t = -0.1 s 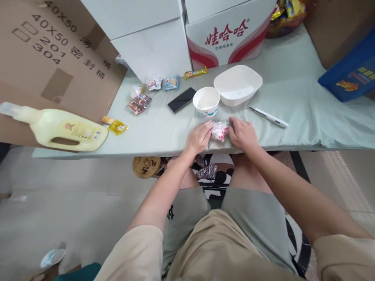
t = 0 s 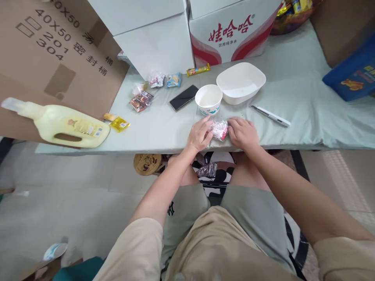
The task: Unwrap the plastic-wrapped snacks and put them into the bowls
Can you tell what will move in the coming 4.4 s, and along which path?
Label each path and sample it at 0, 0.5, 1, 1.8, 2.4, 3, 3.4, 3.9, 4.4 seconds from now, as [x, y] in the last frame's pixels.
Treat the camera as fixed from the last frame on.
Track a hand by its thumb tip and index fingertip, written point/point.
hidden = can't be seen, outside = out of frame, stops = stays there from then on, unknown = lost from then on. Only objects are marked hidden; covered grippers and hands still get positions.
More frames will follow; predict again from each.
red snack packet: [220, 130] [220, 128] [222, 124] [219, 124] [220, 129] [219, 129] [232, 122] [236, 86] [236, 86]
clear plastic wrap: [219, 130] [210, 126] [205, 125] [203, 126] [208, 131] [210, 137] [212, 133] [219, 128] [205, 128]
left hand: [213, 131]/[214, 124] [197, 116]/[200, 118] [187, 122]/[188, 126] [182, 121]/[183, 124] unknown
right hand: [228, 126]/[225, 122] [222, 133]/[221, 122] [228, 126]/[227, 125] [226, 118]/[224, 121] [223, 147]/[226, 150] [223, 135]/[216, 121] [225, 127]/[227, 115] [244, 84]/[247, 80] [227, 141]/[224, 123]

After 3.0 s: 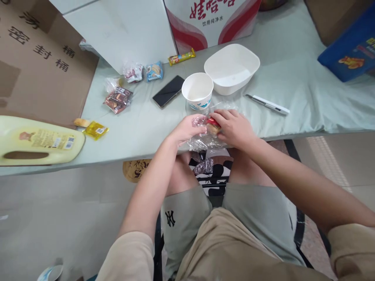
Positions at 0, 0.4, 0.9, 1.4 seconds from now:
red snack packet: [213, 125] [227, 116] [228, 73] [228, 73]
clear plastic wrap: [205, 136] [206, 130] [213, 123] [198, 126]
left hand: [205, 130]/[207, 119] [192, 126]/[195, 114] [193, 124]/[193, 116] [174, 108]/[175, 109]
right hand: [219, 132]/[210, 116] [221, 123]/[221, 109] [238, 69]/[241, 64] [224, 137]/[218, 118]

